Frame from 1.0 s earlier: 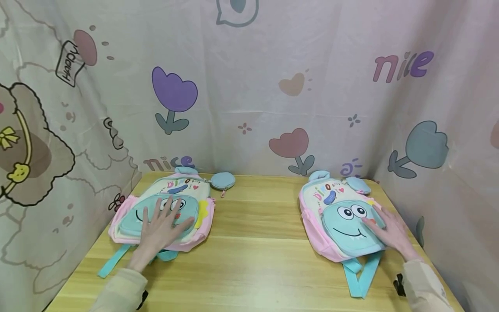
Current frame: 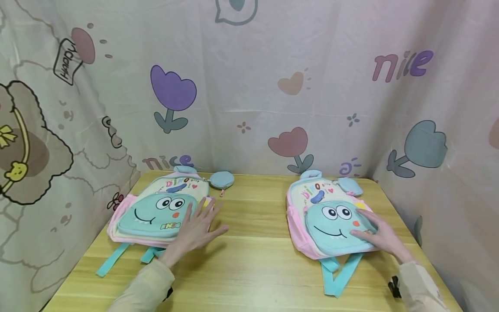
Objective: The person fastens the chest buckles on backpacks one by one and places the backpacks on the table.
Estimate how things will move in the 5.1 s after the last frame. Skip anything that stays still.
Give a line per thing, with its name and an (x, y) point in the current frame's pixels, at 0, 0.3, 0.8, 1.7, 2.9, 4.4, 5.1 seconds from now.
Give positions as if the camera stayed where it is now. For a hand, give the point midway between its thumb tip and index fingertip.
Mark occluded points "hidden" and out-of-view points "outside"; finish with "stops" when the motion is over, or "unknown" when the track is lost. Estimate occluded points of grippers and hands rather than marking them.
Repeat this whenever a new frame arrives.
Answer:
pink and teal dinosaur backpack: (331, 217) (325, 216) (318, 216) (310, 216) (308, 216) (313, 207) (321, 196)
left hand: (219, 217) (226, 215) (243, 215) (272, 227) (276, 232) (281, 227) (292, 218)
right hand: (352, 223) (346, 224) (342, 224) (335, 225) (346, 223) (346, 197) (344, 171)

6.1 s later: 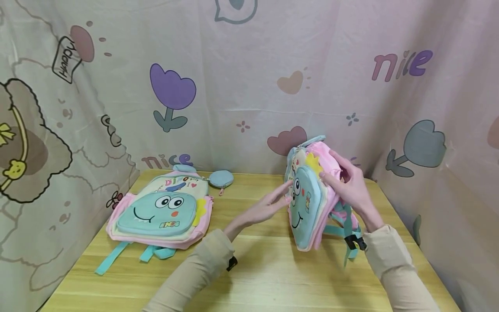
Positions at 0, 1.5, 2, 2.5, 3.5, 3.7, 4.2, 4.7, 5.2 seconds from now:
pink and teal dinosaur backpack: (315, 193) (291, 199) (279, 200) (280, 203) (295, 212) (299, 212) (305, 213) stops
left hand: (288, 189) (273, 166) (256, 167) (247, 182) (257, 205) (260, 208) (268, 212) (300, 221) (305, 221)
right hand: (324, 162) (294, 191) (291, 206) (295, 217) (314, 220) (319, 220) stops

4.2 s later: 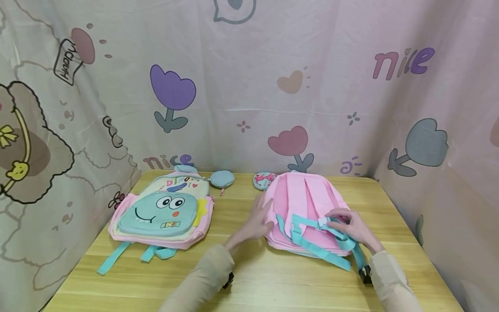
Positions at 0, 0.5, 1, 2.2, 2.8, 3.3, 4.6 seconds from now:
left hand: (268, 212) (301, 221) (306, 221) (309, 221) (299, 213) (301, 222) (305, 226)

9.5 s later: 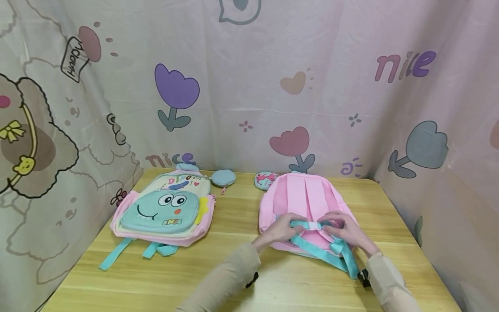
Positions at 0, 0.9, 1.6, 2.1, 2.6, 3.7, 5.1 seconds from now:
pink and teal dinosaur backpack: (166, 208) (166, 208) (166, 208) (166, 209) (168, 208) (184, 205) (195, 195)
left hand: (302, 227) (214, 209) (141, 219) (135, 222) (134, 220) (148, 215) (176, 192)
right hand: (318, 227) (271, 201) (212, 220) (197, 223) (197, 224) (208, 219) (212, 188)

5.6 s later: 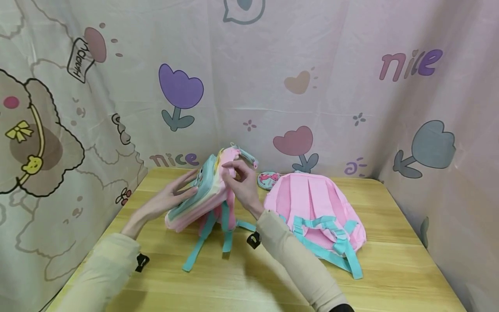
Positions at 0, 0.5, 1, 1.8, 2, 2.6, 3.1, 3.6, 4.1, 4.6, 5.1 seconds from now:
pink and teal dinosaur backpack: (207, 188) (216, 180) (216, 180) (209, 183) (207, 183) (204, 184) (200, 185) (196, 185) (190, 186) (184, 188) (181, 190)
left hand: (190, 179) (195, 167) (193, 166) (185, 154) (183, 155) (181, 152) (178, 154) (171, 155) (164, 159) (149, 161) (145, 165)
right hand: (217, 171) (213, 151) (206, 150) (197, 157) (195, 159) (190, 165) (188, 168) (188, 181) (192, 196) (198, 203) (206, 209)

